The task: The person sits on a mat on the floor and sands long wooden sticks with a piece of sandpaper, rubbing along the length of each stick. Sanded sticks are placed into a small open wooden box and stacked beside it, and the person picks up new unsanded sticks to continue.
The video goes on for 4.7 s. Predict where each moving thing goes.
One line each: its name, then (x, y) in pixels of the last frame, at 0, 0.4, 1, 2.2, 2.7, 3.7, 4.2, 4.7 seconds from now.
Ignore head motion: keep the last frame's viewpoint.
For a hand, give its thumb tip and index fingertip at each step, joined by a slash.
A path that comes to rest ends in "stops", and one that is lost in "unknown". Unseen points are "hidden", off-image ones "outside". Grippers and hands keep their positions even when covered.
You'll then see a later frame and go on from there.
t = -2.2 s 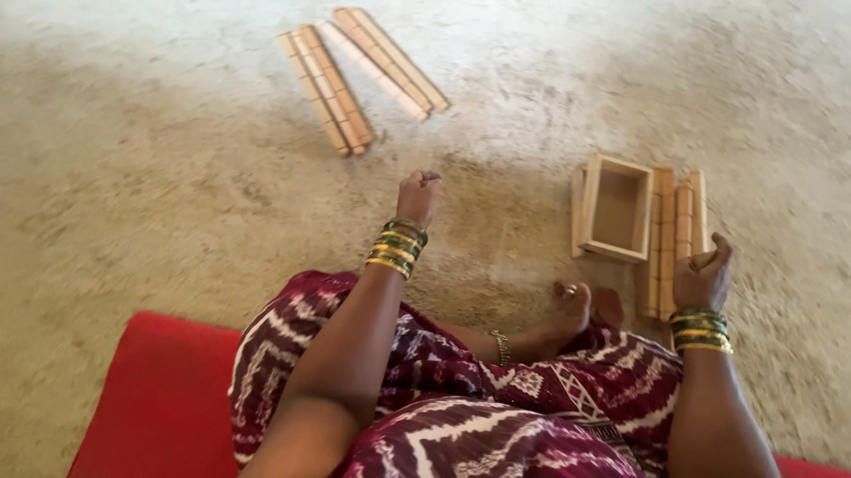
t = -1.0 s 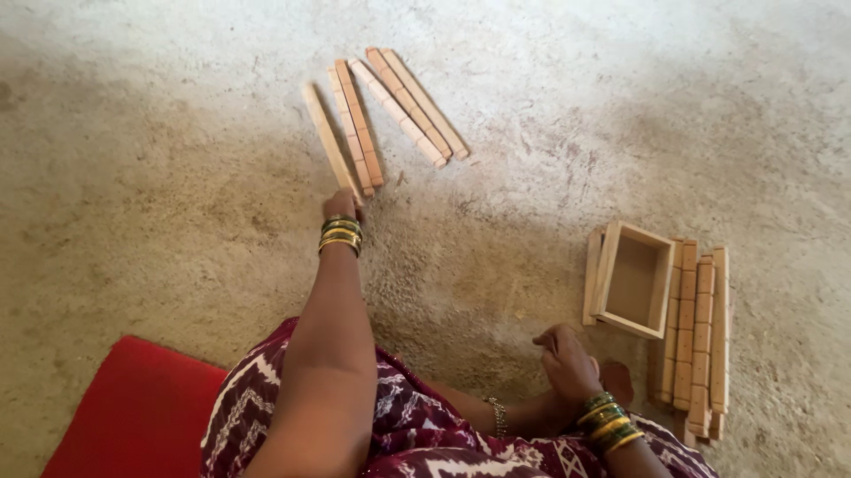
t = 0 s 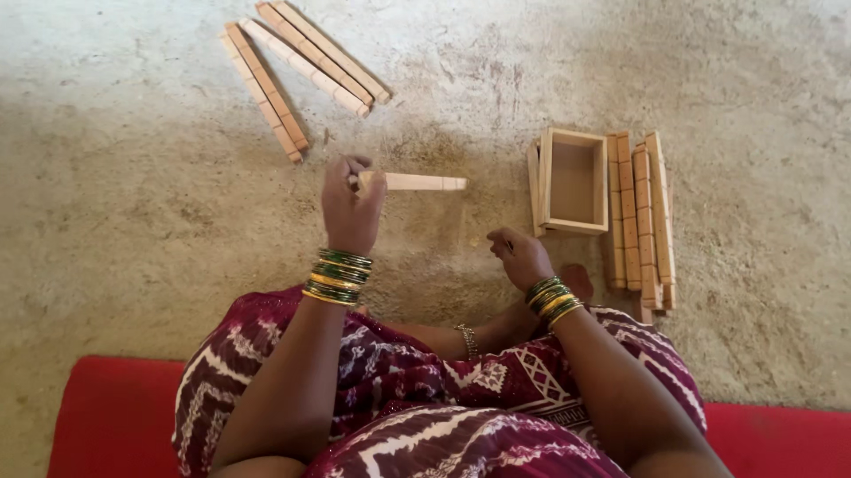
pale grooved wooden stick: (406, 182) (392, 201) (394, 210) (394, 199) (396, 198) (391, 206) (405, 197) (415, 201)
reddish-brown sandpaper piece: (497, 243) (500, 208) (455, 236) (485, 276) (482, 284) (467, 276) (476, 284) (463, 273)
left hand: (380, 172)/(366, 178) (356, 161)/(358, 181) (363, 164)/(359, 179) (398, 170)/(389, 195) (399, 164)/(396, 191) (402, 174)/(400, 196) (414, 171)/(409, 197) (410, 163)/(425, 181)
right hand: (499, 243)/(491, 233) (496, 207)/(490, 195) (453, 222)/(447, 226) (460, 300)/(464, 298) (453, 301)/(460, 303) (456, 281)/(471, 271) (444, 305)/(450, 303) (455, 259)/(450, 285)

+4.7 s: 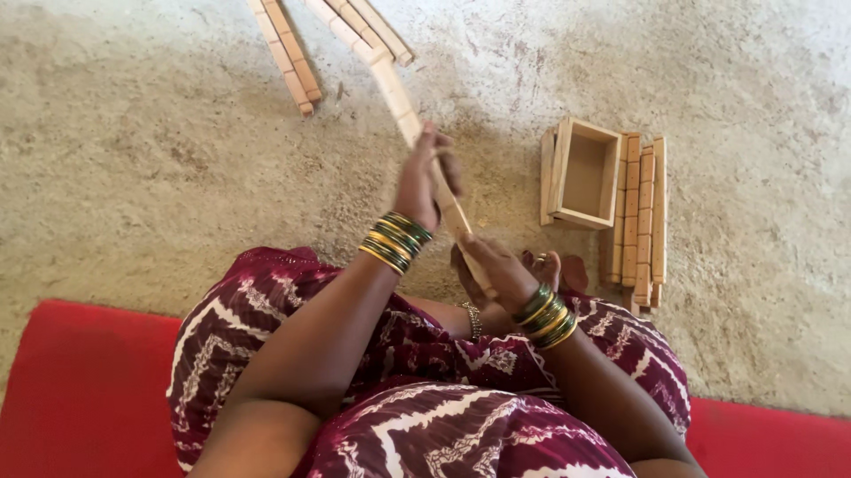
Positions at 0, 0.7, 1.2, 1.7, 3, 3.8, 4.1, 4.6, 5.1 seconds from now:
pale grooved wooden stick: (432, 173) (454, 205) (459, 221) (464, 239) (531, 235) (539, 220) (525, 217) (511, 189) (653, 196)
left hand: (430, 132)/(443, 153) (451, 157)/(472, 178) (484, 190)/(489, 205) (493, 203)/(498, 226) (507, 256)/(527, 248) (488, 249)/(469, 248) (476, 244)/(458, 237) (451, 182)/(448, 171) (466, 222)/(466, 202)
right hand: (463, 237)/(453, 262) (478, 225)/(476, 193) (449, 260)/(444, 219) (528, 202)/(532, 168) (640, 177)/(620, 175) (618, 177)/(604, 191) (571, 184)/(563, 200) (554, 223)/(569, 218) (638, 227)/(661, 226)

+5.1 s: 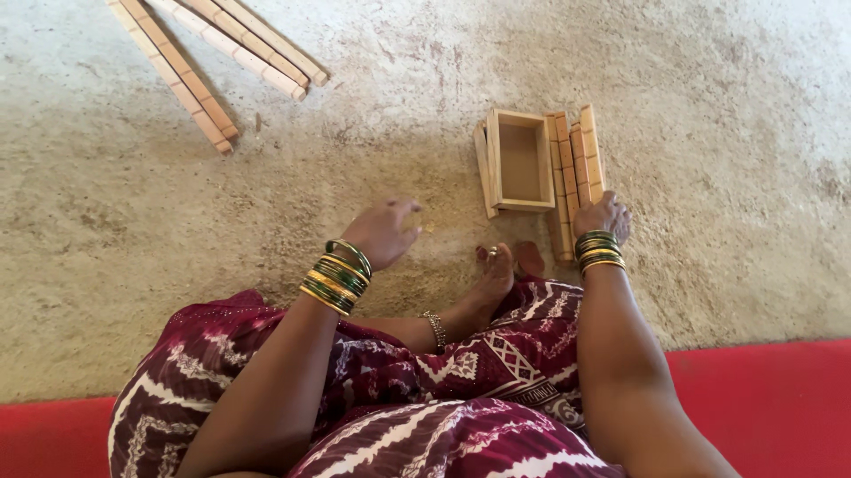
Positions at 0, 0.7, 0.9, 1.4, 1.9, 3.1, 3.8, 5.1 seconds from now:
pale grooved wooden stick: (593, 170) (585, 187) stops
pale grooved wooden stick: (170, 77) (170, 77) (170, 77) (170, 77) (170, 77) (315, 210) (302, 216) (419, 263)
orange-brown grooved wooden stick: (179, 66) (179, 66) (179, 66) (179, 66) (179, 66) (334, 206) (311, 204) (311, 204)
reddish-brown sandpaper piece: hidden (571, 199) (523, 213) (458, 253) (455, 268) (431, 249) (424, 261) (467, 201)
left hand: (419, 231)/(415, 211) (417, 250)/(414, 228) (405, 247)/(399, 227) (298, 193)/(268, 159) (263, 155)/(250, 121) (354, 237)/(347, 233) (317, 228)/(306, 228) (343, 277)/(358, 286)
right hand: (587, 201)/(607, 195) (572, 211)/(565, 183) (521, 219)/(522, 195) (460, 261)/(451, 252) (462, 274)/(451, 265) (440, 254)/(433, 235) (434, 263)/(430, 252) (470, 208)/(474, 199)

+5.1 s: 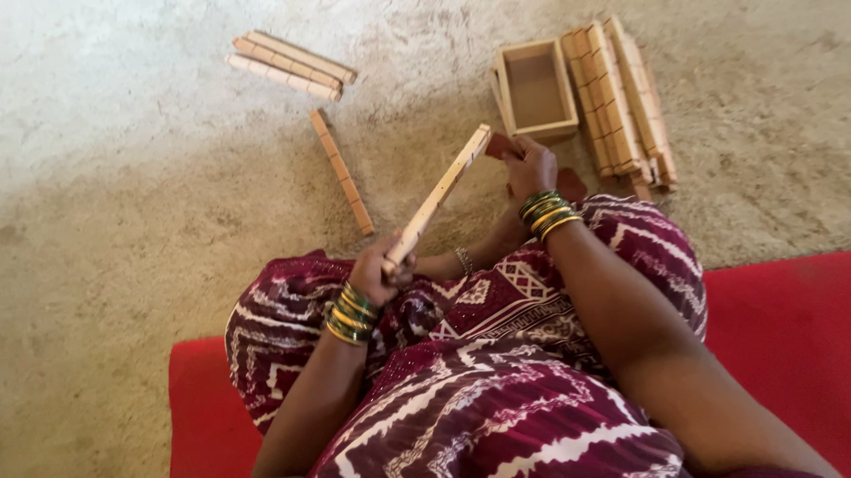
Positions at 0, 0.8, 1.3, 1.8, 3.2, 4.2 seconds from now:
pale grooved wooden stick: (436, 199) (410, 193) (411, 196) (413, 195) (411, 189) (427, 186)
reddish-brown sandpaper piece: (501, 146) (495, 160) (425, 189) (424, 186) (461, 183) (432, 184)
left hand: (397, 233)/(413, 241) (337, 193)/(347, 189) (325, 202)/(352, 204) (328, 204)/(341, 180) (334, 193)/(352, 182) (361, 193)/(355, 189)
right hand: (505, 152)/(509, 144) (487, 157)/(493, 158) (434, 191)/(432, 190) (426, 190)/(416, 191) (467, 181)/(458, 181) (442, 191)/(431, 192)

